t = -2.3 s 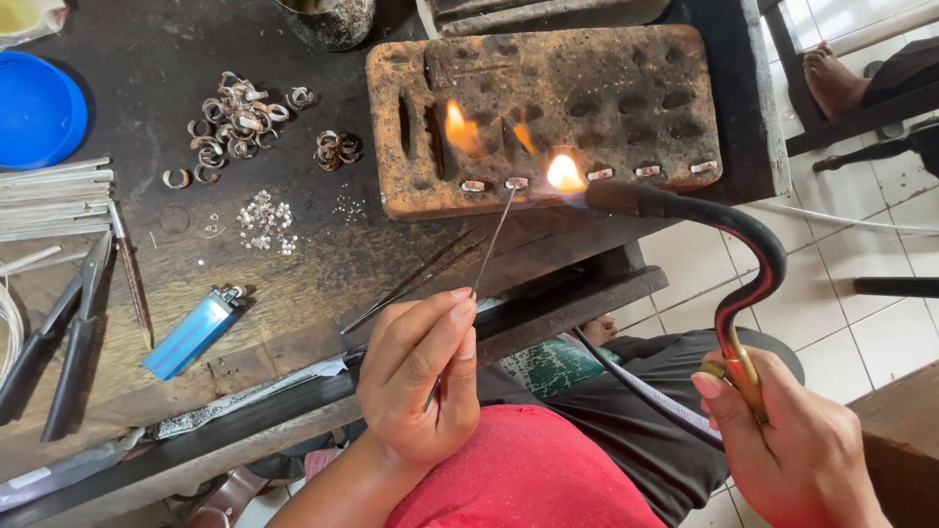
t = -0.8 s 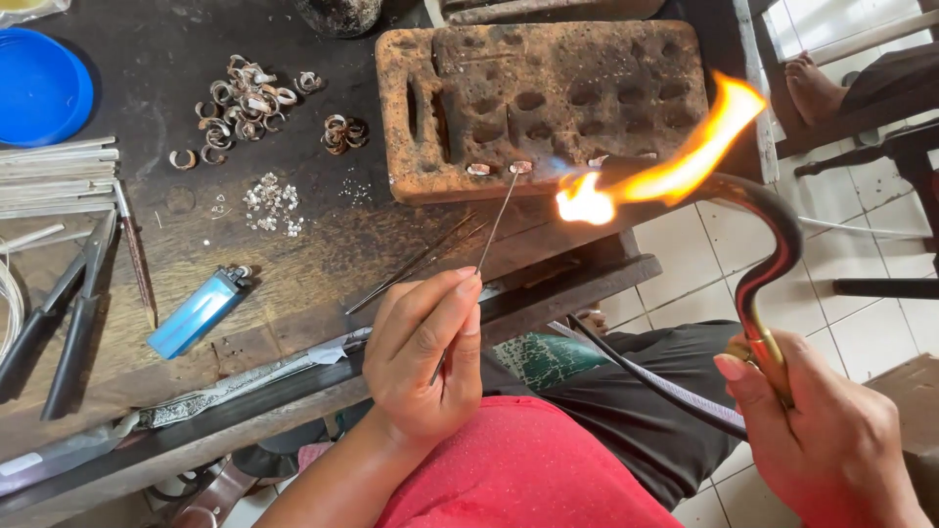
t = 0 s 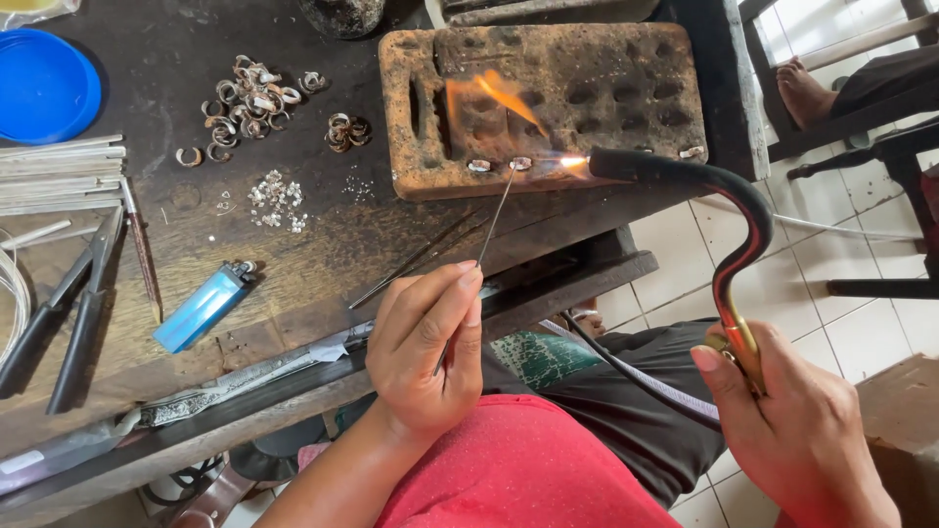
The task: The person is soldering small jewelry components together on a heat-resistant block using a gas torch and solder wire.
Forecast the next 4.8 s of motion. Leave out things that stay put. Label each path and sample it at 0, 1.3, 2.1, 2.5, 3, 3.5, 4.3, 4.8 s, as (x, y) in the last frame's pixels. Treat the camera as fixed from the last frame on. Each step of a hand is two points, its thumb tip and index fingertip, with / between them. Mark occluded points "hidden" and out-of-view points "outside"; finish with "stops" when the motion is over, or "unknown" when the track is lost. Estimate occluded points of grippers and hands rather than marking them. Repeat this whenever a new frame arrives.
gas torch with curved black neck: (750, 202) (733, 217) (762, 214) (749, 218) (785, 203) (772, 209) (803, 195) (743, 221)
right hand: (708, 360)/(721, 352) (710, 362)/(730, 365) (718, 359)/(730, 350) (715, 361)/(742, 380) (727, 351)/(731, 348) (719, 355)/(728, 343) (732, 349)/(740, 347) (716, 359)/(723, 357)

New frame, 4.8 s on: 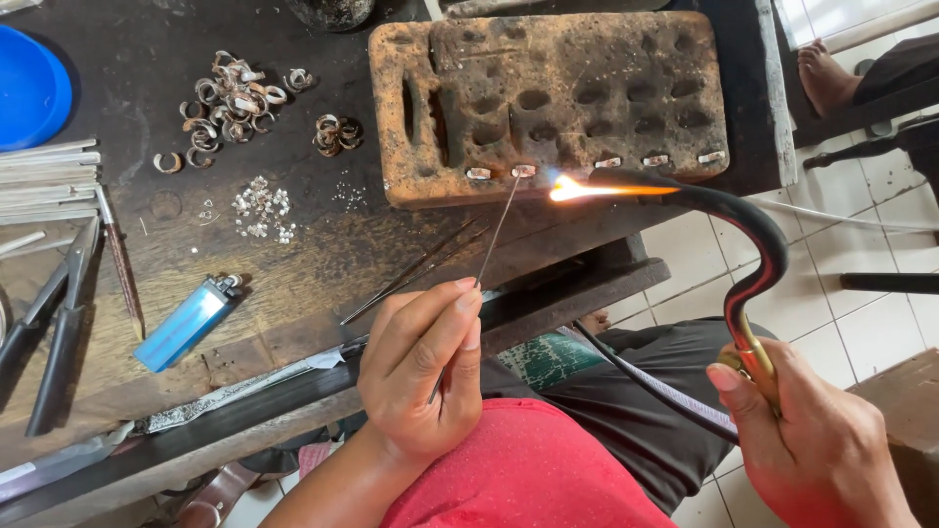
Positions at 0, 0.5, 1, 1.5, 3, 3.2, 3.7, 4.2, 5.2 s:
gas torch with curved black neck: (763, 230) (763, 230) (767, 226) (768, 228) (823, 212) (758, 234) (788, 226) (825, 209) (770, 228)
right hand: (729, 378)/(736, 373) (736, 383)/(754, 379) (733, 380)/(764, 401) (731, 381)/(742, 379) (746, 371)/(749, 364) (720, 381)/(738, 375) (732, 373)/(738, 366) (741, 366)/(750, 359) (719, 377)/(725, 367)

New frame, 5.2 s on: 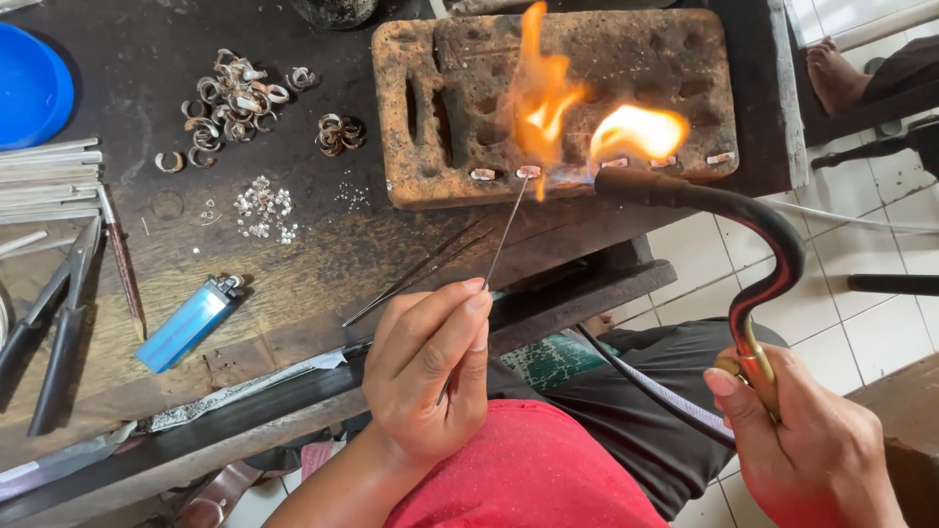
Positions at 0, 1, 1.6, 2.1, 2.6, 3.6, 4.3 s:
gas torch with curved black neck: (779, 230) (778, 231) (787, 234) (826, 221) (781, 233) (777, 232) (910, 220)
right hand: (725, 382)/(732, 371) (726, 380)/(734, 366) (724, 382)/(735, 370) (734, 374)/(739, 373) (720, 380)/(725, 370) (718, 378)/(725, 368) (749, 356)/(748, 355)

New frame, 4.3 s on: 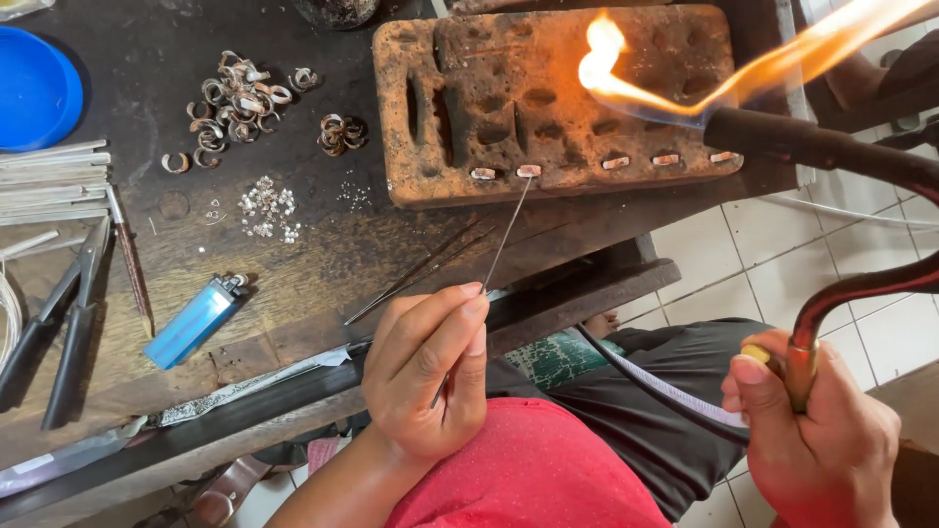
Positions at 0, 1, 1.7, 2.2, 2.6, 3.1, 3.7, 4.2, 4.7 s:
gas torch with curved black neck: (917, 220) (886, 175) (872, 165) (863, 169) (846, 169) (732, 200) (731, 213) (743, 216) (732, 222)
thin metal soldering rod: (506, 233) (514, 224) (469, 176) (431, 83) (421, 92) (424, 252) (447, 247) stops
small silver ring: (528, 172) (532, 173) (496, 115) (464, 40) (469, 37) (464, 38) stops
left hand: (474, 327)/(483, 304) (490, 305)/(498, 282) (435, 269)/(441, 238) (407, 132)/(424, 102) (387, 142)/(410, 117) (399, 335)/(402, 301) (423, 340)/(422, 315) stops
right hand: (752, 357)/(751, 356) (732, 347)/(733, 349) (730, 341)/(730, 351) (724, 344)/(726, 348) (721, 345)/(723, 346) (696, 357)/(702, 356) (693, 369)/(700, 372) stops

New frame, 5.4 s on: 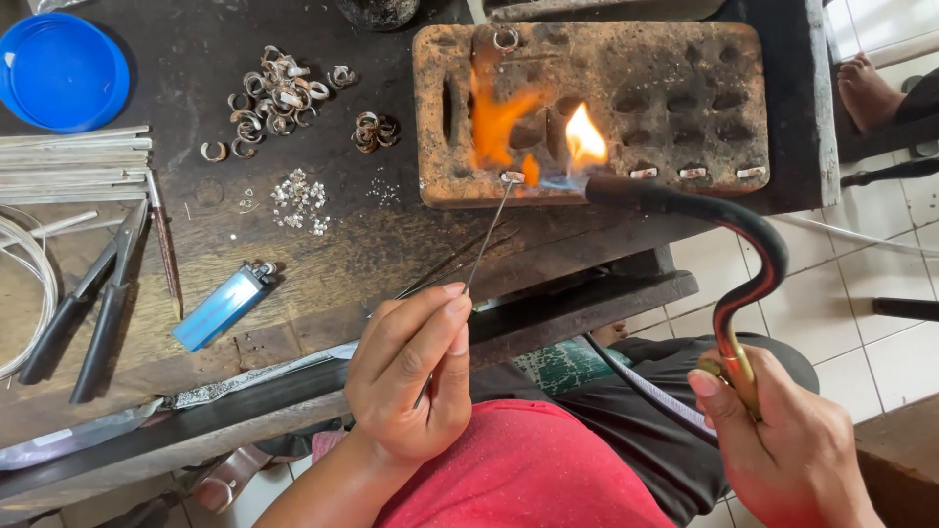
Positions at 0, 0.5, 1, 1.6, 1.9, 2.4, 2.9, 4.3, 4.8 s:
gas torch with curved black neck: (763, 235) (781, 235) (781, 237) (788, 239) (797, 225) (763, 237) (760, 236) (753, 241) (869, 221)
right hand: (708, 381)/(715, 377) (720, 380)/(727, 374) (722, 380)/(728, 376) (746, 386)/(760, 368) (735, 387)/(755, 374) (723, 387)/(747, 382) (719, 386)/(750, 404) (717, 395)/(748, 418) (761, 384)/(768, 383)

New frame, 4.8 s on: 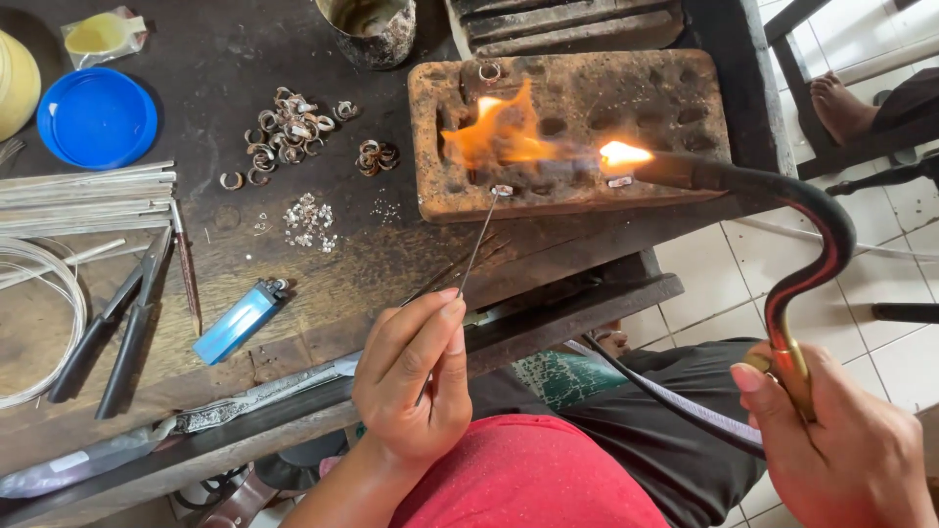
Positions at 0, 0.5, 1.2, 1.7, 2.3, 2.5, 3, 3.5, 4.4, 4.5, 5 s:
gas torch with curved black neck: (830, 216) (722, 246) (737, 239) stops
right hand: (749, 373)/(757, 374) (713, 383)/(726, 372) (716, 376)/(729, 365) (714, 379)/(730, 373) (715, 380)/(729, 377) (716, 378)/(729, 380) (718, 379)/(729, 374) (721, 377)/(735, 377) (719, 379)/(732, 378) (717, 378)/(729, 374) (713, 378)/(733, 383)

